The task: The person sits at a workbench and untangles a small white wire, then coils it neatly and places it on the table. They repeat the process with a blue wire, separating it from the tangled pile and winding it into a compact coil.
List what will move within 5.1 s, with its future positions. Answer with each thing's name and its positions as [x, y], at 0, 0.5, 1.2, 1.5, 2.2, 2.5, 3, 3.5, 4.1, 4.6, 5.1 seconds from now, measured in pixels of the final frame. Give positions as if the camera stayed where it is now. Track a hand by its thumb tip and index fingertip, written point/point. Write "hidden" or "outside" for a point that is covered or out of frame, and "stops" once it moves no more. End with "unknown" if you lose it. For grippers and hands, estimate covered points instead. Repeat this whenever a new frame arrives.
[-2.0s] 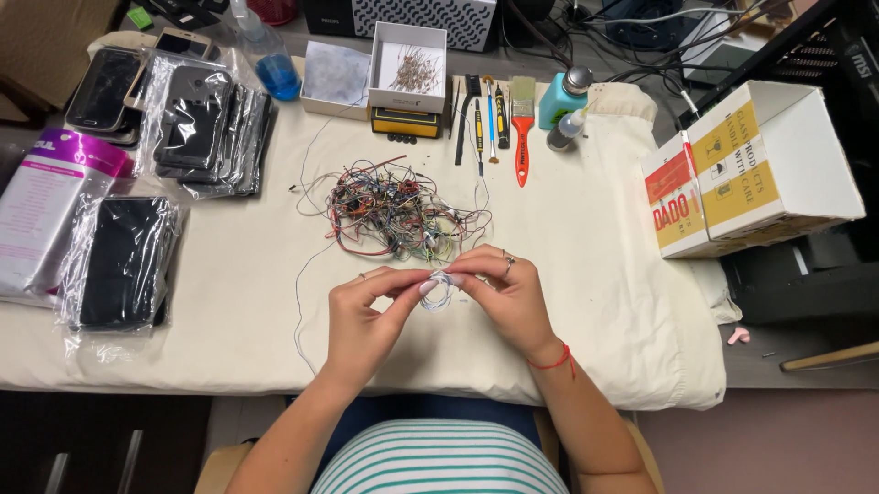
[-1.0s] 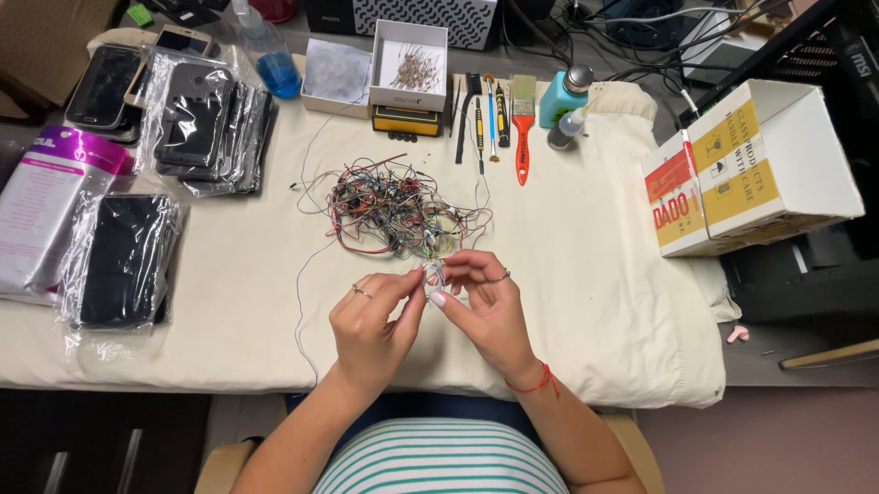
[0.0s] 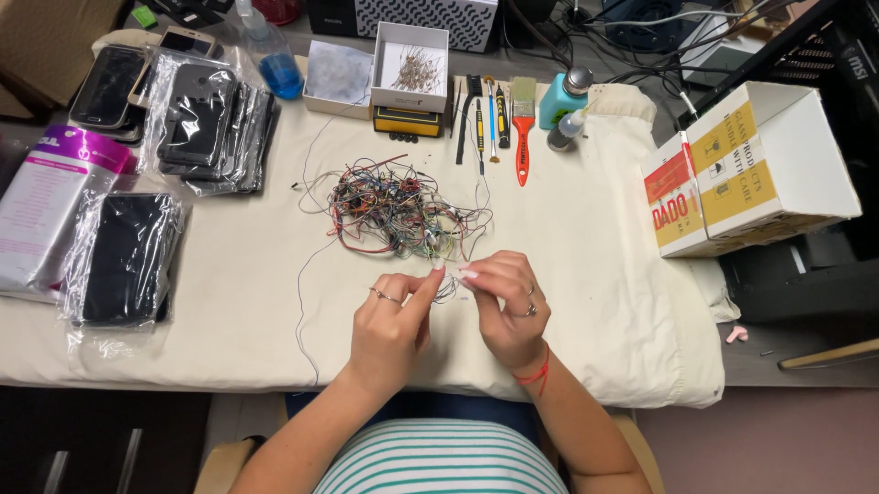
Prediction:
right hand: [467, 273]/[465, 276] [436, 277]/[437, 272] [436, 287]/[432, 272] [437, 286]/[437, 274] [436, 295]/[448, 266] [437, 291]/[430, 280] [448, 280]/[445, 281] [452, 257]/[452, 262] [446, 284]/[444, 275] [450, 283]/[445, 274] [449, 291]/[446, 291]

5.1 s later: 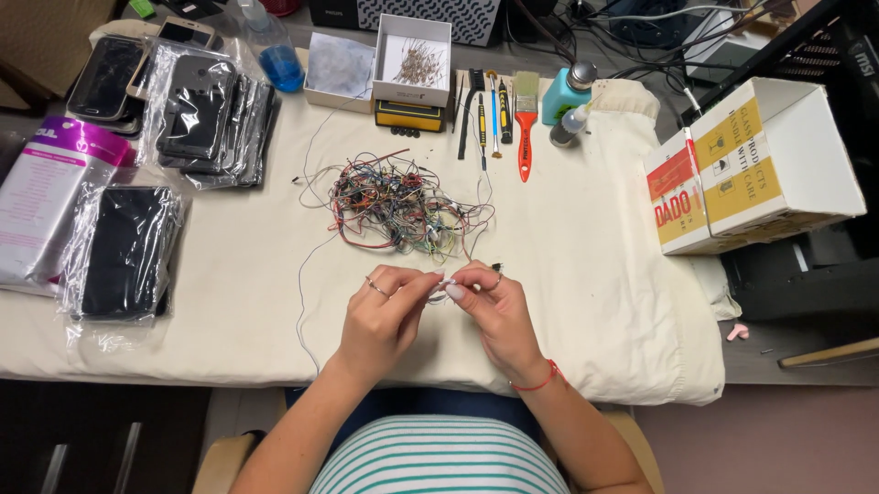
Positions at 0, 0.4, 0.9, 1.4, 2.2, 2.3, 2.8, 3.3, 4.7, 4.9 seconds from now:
white wire: [441, 292] [440, 297] [442, 298] [443, 300] [441, 297] [440, 311] [431, 320] [438, 306] [437, 321] [433, 331]
left hand: [425, 281]/[439, 279] [428, 283]/[437, 279] [430, 288]/[439, 282] [428, 290]/[439, 286] [427, 291]/[438, 291] [427, 299]/[438, 300] [426, 305]/[433, 302] [427, 301]/[433, 297] [425, 309]/[434, 306] [426, 314]/[436, 314]
right hand: [450, 286]/[448, 286] [451, 300]/[443, 298] [455, 290]/[447, 285] [449, 281]/[446, 293] [448, 294]/[447, 291] [447, 311]/[448, 311] [446, 317]/[441, 318] [436, 311]/[443, 299] [450, 308]/[451, 329] [450, 321]/[443, 328]

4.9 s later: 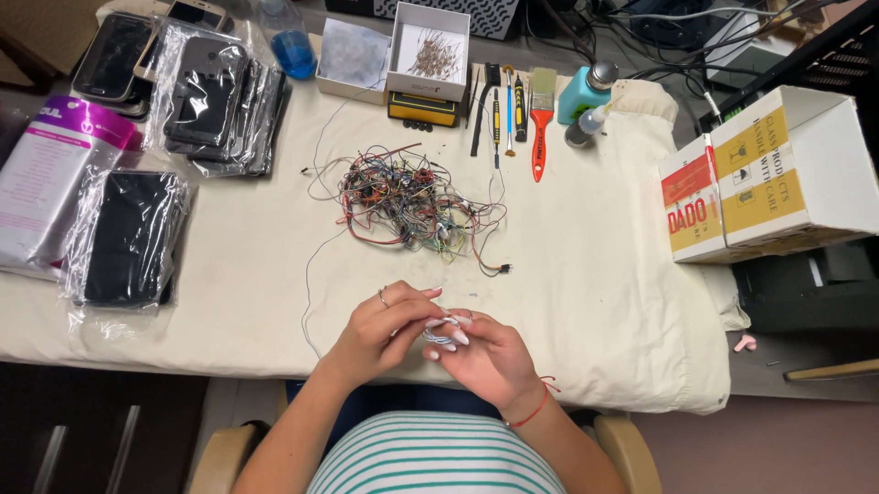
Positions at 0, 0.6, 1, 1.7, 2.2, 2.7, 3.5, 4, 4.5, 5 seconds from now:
white wire: [441, 332] [436, 402] [448, 317] [445, 289] [448, 288] [441, 304] [517, 268] [561, 247] stops
thin blue wire: [323, 243] [323, 243] [323, 243] [323, 243] [323, 243] [323, 243] [306, 272] [426, 262] [473, 233] [464, 249]
left hand: [436, 314]/[445, 315] [435, 384]/[455, 399] [446, 304]/[456, 300] [441, 276]/[446, 275] [440, 281]/[450, 269] [436, 294]/[440, 286] [303, 283]/[311, 275] [417, 273]/[423, 261] [447, 277]/[453, 274] [461, 292]/[467, 296]
right hand: [458, 321]/[451, 328] [456, 417]/[448, 425] [458, 327]/[449, 326] [460, 284]/[461, 279] [463, 277]/[459, 290] [456, 289]/[457, 306] [569, 256]/[565, 224] [432, 233]/[421, 237] [514, 158]/[496, 171] [489, 179]/[476, 185]

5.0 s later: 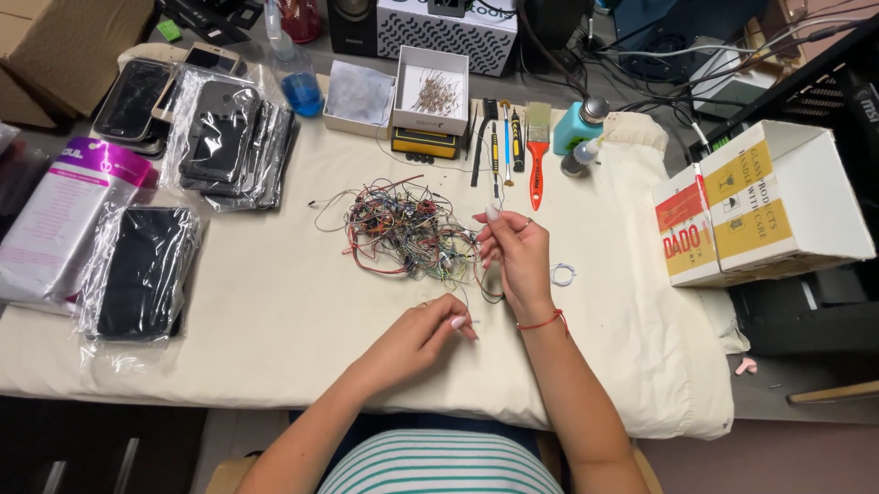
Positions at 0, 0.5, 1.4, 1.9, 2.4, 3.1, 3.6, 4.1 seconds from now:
thin blue wire: [467, 279] [448, 290] [426, 295] [421, 300] [424, 303] [435, 320] [448, 312] [452, 316]
left hand: [464, 321]/[470, 324] [446, 310]/[449, 320] [445, 330]/[459, 348] [420, 320]/[437, 320] [429, 307]/[442, 300] [434, 315]/[451, 308] [447, 339]/[471, 333] [453, 343]/[474, 330]
right hand: [491, 210]/[479, 216] [449, 295]/[447, 271] [432, 309]/[416, 289] [436, 314]/[427, 309] [437, 333]/[438, 337] [456, 347]/[458, 341] [467, 314]/[463, 317] [461, 315]/[456, 316]

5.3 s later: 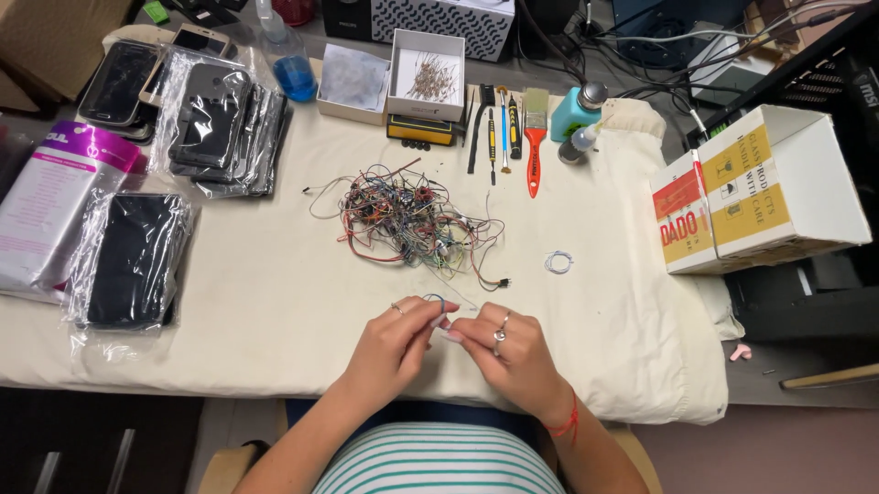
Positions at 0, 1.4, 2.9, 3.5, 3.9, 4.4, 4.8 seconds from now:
thin blue wire: [438, 301] [453, 310] [443, 299] [451, 319] [422, 291] [453, 314] [464, 326]
left hand: [431, 322]/[453, 307] [442, 329]/[464, 315] [441, 313]/[460, 298] [447, 330]/[472, 322] [425, 306]/[438, 282] [447, 331]/[467, 309] [457, 340]/[480, 325]
right hand: [454, 332]/[448, 327] [472, 321]/[466, 317] [446, 351]/[448, 354] [466, 297]/[460, 306] [432, 336]/[419, 315] [475, 331]/[467, 330] [480, 307]/[473, 310]

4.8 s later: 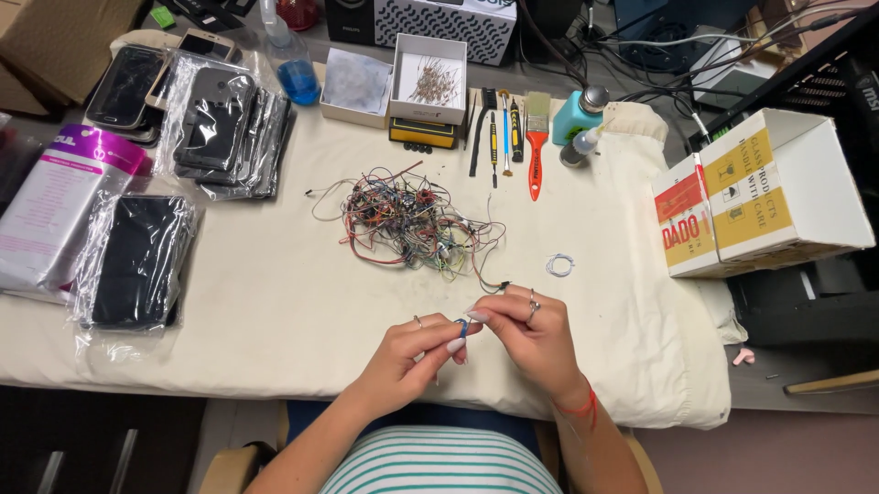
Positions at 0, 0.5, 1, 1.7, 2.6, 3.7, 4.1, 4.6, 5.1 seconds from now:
thin blue wire: [463, 328] [415, 288] [425, 289] [454, 323] [438, 298] [415, 288] [432, 297] [445, 308] [448, 314]
left hand: [456, 342]/[479, 327] [409, 302]/[424, 275] [428, 306]/[437, 276] [448, 337]/[472, 319] [433, 316]/[447, 301] [422, 303]/[430, 276] [430, 314]/[442, 289] [441, 322]/[460, 306] [439, 324]/[461, 317]
right hand: [478, 309]/[472, 312] [425, 313]/[430, 334] [446, 341]/[441, 340] [468, 294]/[465, 299] [454, 336]/[444, 323] [426, 330]/[420, 333] [450, 328]/[451, 328] [462, 296]/[460, 298] [458, 296]/[453, 300]

